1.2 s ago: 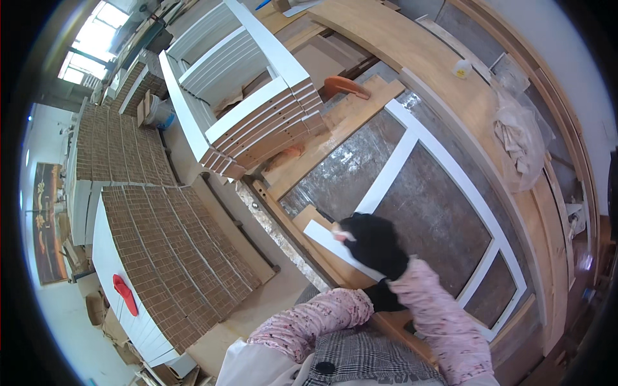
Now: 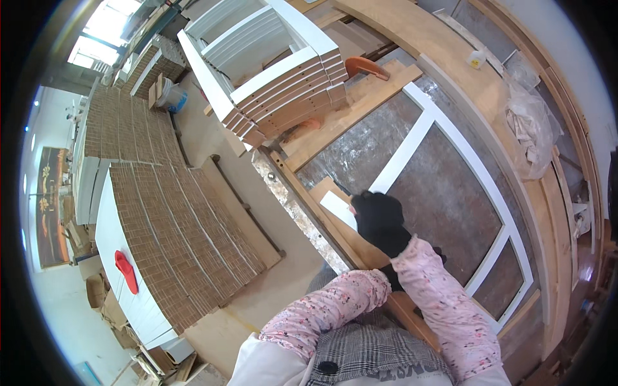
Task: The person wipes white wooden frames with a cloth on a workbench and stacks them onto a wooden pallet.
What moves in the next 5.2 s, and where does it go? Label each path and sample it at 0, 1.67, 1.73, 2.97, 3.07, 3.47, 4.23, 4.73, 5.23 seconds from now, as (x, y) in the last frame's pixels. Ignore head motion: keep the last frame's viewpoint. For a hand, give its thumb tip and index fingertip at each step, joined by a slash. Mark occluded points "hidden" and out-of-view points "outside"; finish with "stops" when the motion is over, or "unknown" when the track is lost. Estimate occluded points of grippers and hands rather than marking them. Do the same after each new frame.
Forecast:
white wooden frame: (452, 212) (452, 212) (452, 212) (452, 212) (452, 212) (452, 212) (454, 226) (540, 268) outside
small white cloth: (353, 208) hidden (420, 232) (462, 292) (480, 292) (496, 227) (505, 276) hidden hidden
left hand: (424, 259)/(436, 256) (415, 284)/(419, 278) (421, 286)/(431, 275) (396, 271)/(414, 255) (394, 268)/(411, 254) (398, 268)/(416, 253) (402, 271)/(416, 257) (493, 215)/(522, 205) unknown
right hand: (356, 209)/(359, 210) (395, 231)/(393, 226) (431, 237)/(430, 229) (463, 292)/(466, 292) (478, 290)/(482, 291) (499, 227)/(501, 228) (508, 276)/(512, 276) (410, 335)/(413, 331) (354, 384)/outside

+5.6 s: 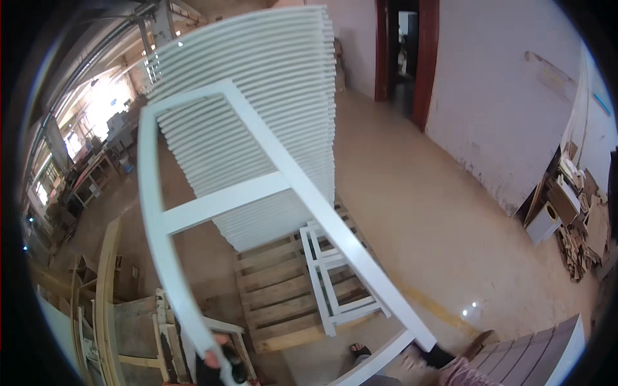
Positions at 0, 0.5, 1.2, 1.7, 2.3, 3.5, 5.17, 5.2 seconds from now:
white wooden frame: (256, 227) (343, 245) (346, 260) (348, 266) stops
small white cloth: hidden hidden hidden hidden hidden outside (154, 364) (153, 363)
left hand: (209, 351)/(222, 341) (326, 299)/(319, 297) (340, 318)/(327, 307) (343, 328)/(330, 319) (361, 377)/(359, 373) unknown
right hand: (402, 345)/(392, 336) (416, 311)/(421, 300) (396, 302)/(401, 295) (402, 304)/(407, 294) (375, 344)/(374, 338) outside (149, 365)/(146, 356) (149, 364)/(147, 355)

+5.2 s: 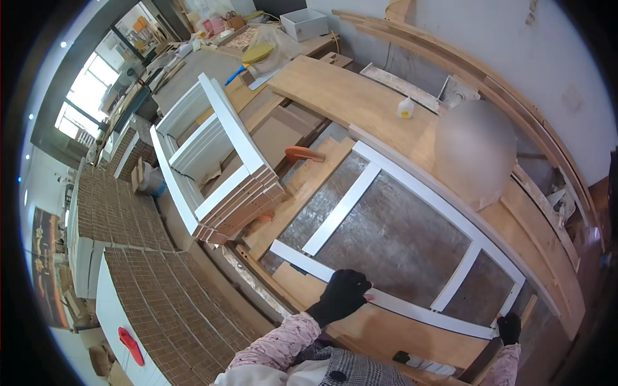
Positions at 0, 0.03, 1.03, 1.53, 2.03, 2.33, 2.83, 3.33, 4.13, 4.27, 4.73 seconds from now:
white wooden frame: (415, 246) (414, 247) (410, 252) (430, 272) (431, 268) (427, 265) (424, 265) (429, 268) (426, 264) stops
small white cloth: (496, 322) (497, 322) (501, 325) (514, 335) (490, 336) (501, 331) (519, 289) (523, 300) (473, 243) (473, 245) (483, 252)
right hand: (501, 317)/(506, 321) (501, 317)/(506, 321) (503, 319)/(508, 323) (512, 330)/(524, 326) (489, 332)/(497, 331) (501, 328)/(505, 330) (519, 286)/(520, 291) (522, 296)/(523, 297) (477, 244)/(484, 244) (472, 247)/(479, 244) (482, 251)/(486, 249)

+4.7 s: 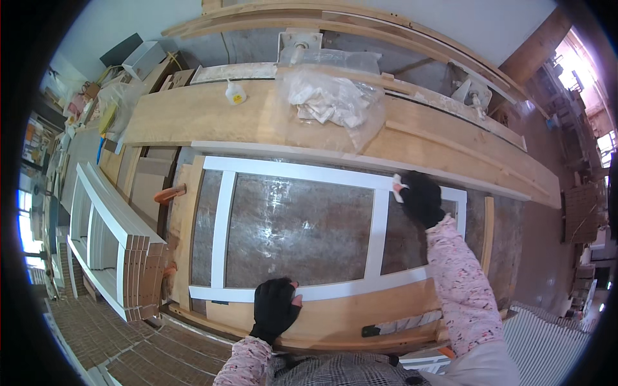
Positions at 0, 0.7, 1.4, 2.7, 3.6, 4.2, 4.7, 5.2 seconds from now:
white wooden frame: (336, 232) (300, 229) (293, 230) (314, 228) (334, 227) (336, 225) (339, 236) (359, 233)
small white cloth: (398, 187) (303, 177) (240, 177) (231, 290) (366, 273) (370, 273) (365, 283) (432, 295)
left hand: (300, 299)/(295, 285) (304, 299)/(297, 287) (309, 299)/(304, 287) (321, 285)/(319, 275) (304, 294)/(298, 285) (300, 293)/(295, 281) (315, 214)/(312, 196) (315, 191)/(316, 161)
right hand: (396, 188)/(401, 183) (306, 174)/(306, 160) (236, 171)/(241, 169) (231, 288)/(233, 286) (371, 271)/(373, 269) (371, 276)/(374, 272) (367, 284)/(370, 283) (428, 301)/(432, 285)

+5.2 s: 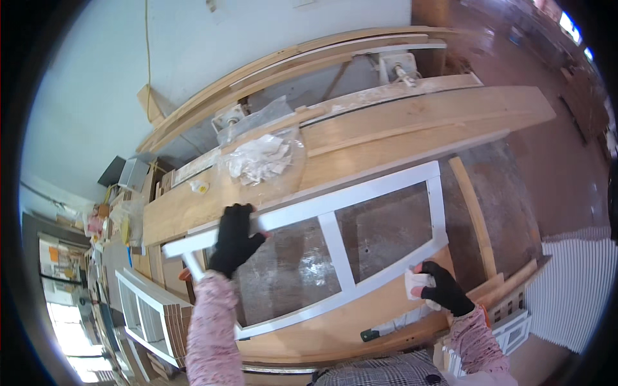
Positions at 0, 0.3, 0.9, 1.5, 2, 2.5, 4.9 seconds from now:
white wooden frame: (309, 256) (325, 278) (332, 268) (330, 266) (331, 269) (330, 269) (317, 255)
small white cloth: (417, 285) (456, 284) (458, 246) (463, 238) (432, 198) (361, 211) (256, 331)
left hand: (265, 237)/(255, 216) (272, 322)/(264, 304) (340, 332)/(332, 309) (339, 329)/(330, 307) (340, 331)/(333, 309) (342, 329)/(331, 309) (346, 302)/(353, 297)
right hand: (412, 292)/(416, 275) (456, 281)/(457, 271) (455, 249)/(461, 239) (463, 239)/(467, 234) (431, 196)/(435, 189) (367, 211)/(368, 203) (257, 329)/(257, 329)

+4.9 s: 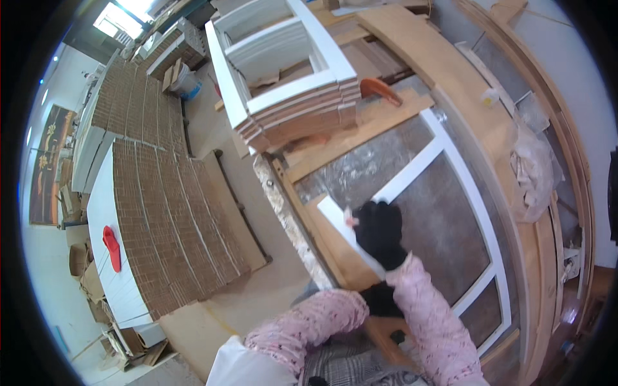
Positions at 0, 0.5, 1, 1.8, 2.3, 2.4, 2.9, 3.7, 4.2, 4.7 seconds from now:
white wooden frame: (439, 241) (441, 239) (446, 243) (439, 255) (441, 261) (448, 270) hidden outside outside outside
small white cloth: (351, 218) (356, 214) (402, 251) (436, 323) (442, 324) (449, 343) (377, 360) hidden hidden hidden
left hand: (408, 292)/(414, 296) (411, 280)/(422, 284) (411, 316)/(425, 298) (400, 310)/(415, 294) (399, 304)/(416, 290) (391, 295)/(406, 280) (464, 263)/(483, 236) outside (326, 376)/(330, 373) (322, 364)/(332, 362)
right hand: (355, 219)/(355, 220) (358, 219)/(361, 219) (404, 258)/(407, 256) (438, 323)/(443, 323) (443, 324)/(445, 324) (451, 340)/(453, 342) (381, 360)/(395, 359) (260, 384)/(257, 383) (271, 370)/(267, 370) (273, 359)/(271, 360)

